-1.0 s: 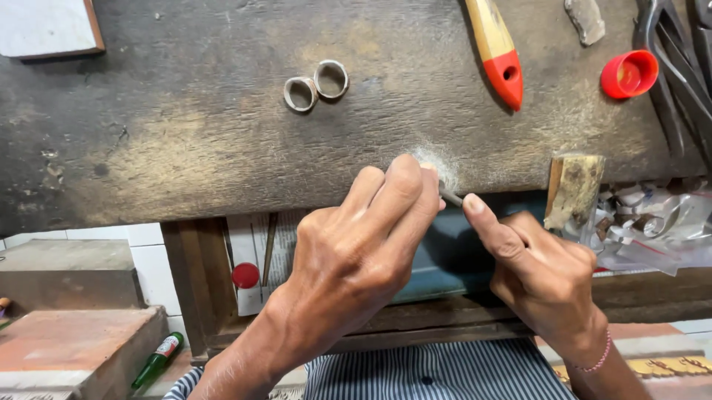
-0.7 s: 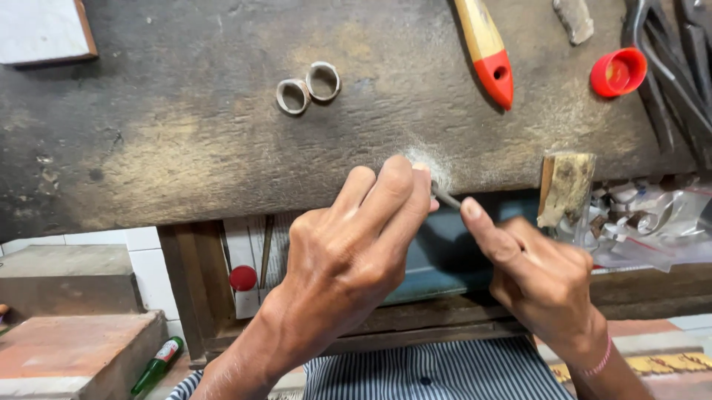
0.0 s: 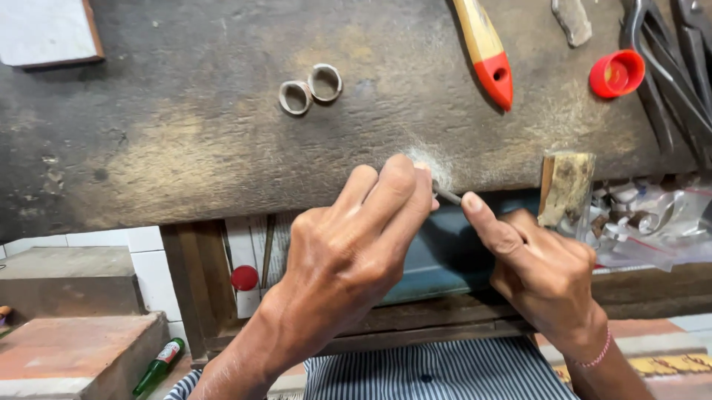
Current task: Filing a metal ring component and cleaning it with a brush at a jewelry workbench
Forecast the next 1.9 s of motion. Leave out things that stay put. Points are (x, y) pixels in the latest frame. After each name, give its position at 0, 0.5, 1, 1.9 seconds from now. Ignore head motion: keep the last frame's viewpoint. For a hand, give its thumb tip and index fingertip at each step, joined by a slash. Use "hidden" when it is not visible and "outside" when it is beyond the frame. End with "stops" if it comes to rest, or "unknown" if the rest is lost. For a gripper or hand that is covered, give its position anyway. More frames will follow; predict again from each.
small silver ring: (429, 190) (433, 190) (437, 188) (445, 183)
thin metal file: (449, 197) (448, 196) (462, 184) (455, 198)
left hand: (413, 187)/(422, 176) (421, 188)/(422, 177) (451, 200)/(423, 175) (456, 193)/(431, 174)
right hand: (516, 240)/(474, 206) (520, 239)/(474, 205) (495, 240)/(487, 200) (500, 245)/(480, 211)

